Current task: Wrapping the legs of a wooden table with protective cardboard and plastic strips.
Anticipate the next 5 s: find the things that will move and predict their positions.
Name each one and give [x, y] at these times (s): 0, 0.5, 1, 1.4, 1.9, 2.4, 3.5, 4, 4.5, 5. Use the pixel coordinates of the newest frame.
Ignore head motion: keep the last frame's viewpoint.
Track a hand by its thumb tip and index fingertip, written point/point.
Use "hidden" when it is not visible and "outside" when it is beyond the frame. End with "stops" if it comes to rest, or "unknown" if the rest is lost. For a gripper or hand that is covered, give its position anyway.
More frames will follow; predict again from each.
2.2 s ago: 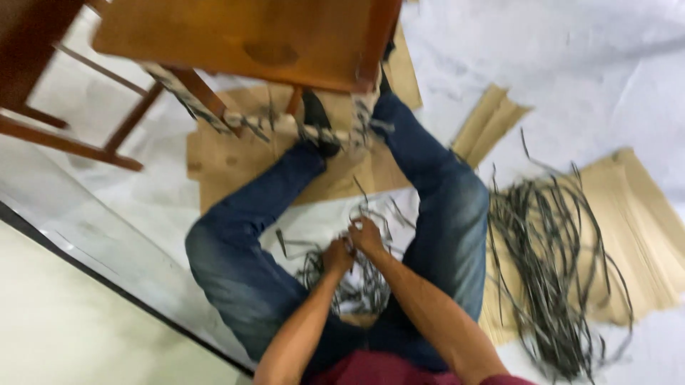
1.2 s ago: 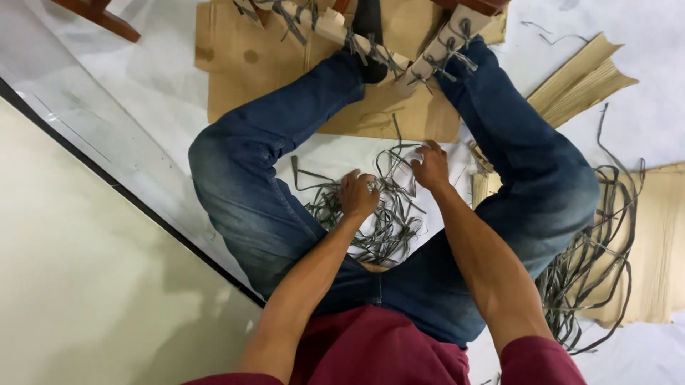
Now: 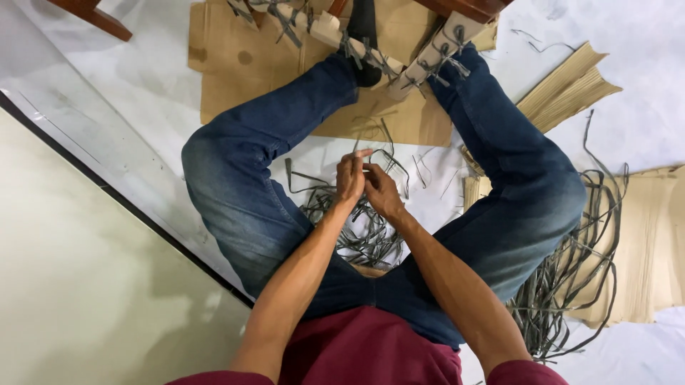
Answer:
short grey plastic strip: [356, 150] [365, 171] [392, 142] [402, 146] hidden hidden [377, 166] [383, 167] [382, 162] [382, 159]
left hand: [357, 152]/[369, 153] [350, 154]/[365, 157] [343, 152]/[355, 155] [348, 154]/[352, 151] [359, 163]/[370, 155] [355, 155]/[359, 149] [362, 180]/[361, 179] [377, 192]/[378, 187] [375, 170]/[375, 169] [378, 161]/[372, 160]
right hand: [365, 180]/[361, 167] [370, 179]/[367, 181] [447, 142]/[441, 137] [458, 133]/[455, 130] [387, 150]/[381, 147] [381, 151]/[374, 149] [387, 181]/[391, 176] [385, 172]/[388, 163] [379, 179]/[378, 170] [387, 173]/[390, 167]

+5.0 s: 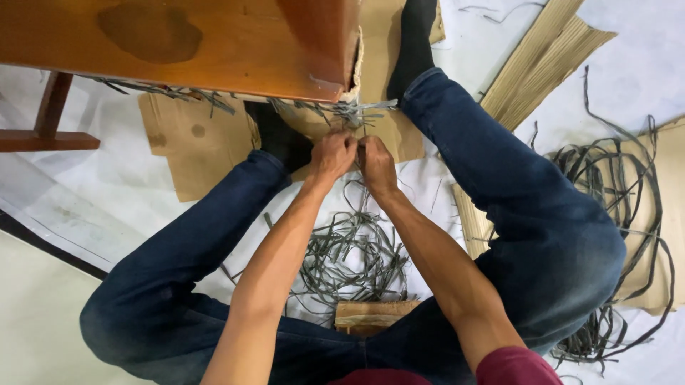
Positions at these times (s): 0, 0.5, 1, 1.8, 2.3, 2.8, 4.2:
short grey plastic strip: [355, 137] [346, 143] [350, 139] [338, 152] [345, 148] [336, 149] [340, 155]
left hand: [354, 139]/[351, 139] [333, 138]/[335, 140] [300, 121]/[303, 118] [311, 137]/[312, 133] [336, 141]/[331, 140] [333, 141]/[334, 142] [334, 149]/[328, 145]
right hand: [361, 150]/[361, 143] [356, 144]/[359, 140] [383, 125]/[385, 130] [348, 141]/[351, 139] [356, 137]/[352, 137] [343, 148]/[334, 153] [347, 141]/[343, 144]

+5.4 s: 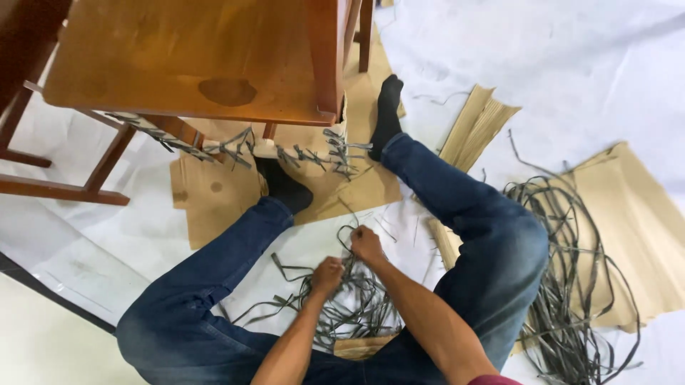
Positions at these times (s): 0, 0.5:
left hand: [341, 264]/[337, 260] [329, 267]/[319, 258]
right hand: [353, 233]/[354, 235] [355, 236]/[357, 219]

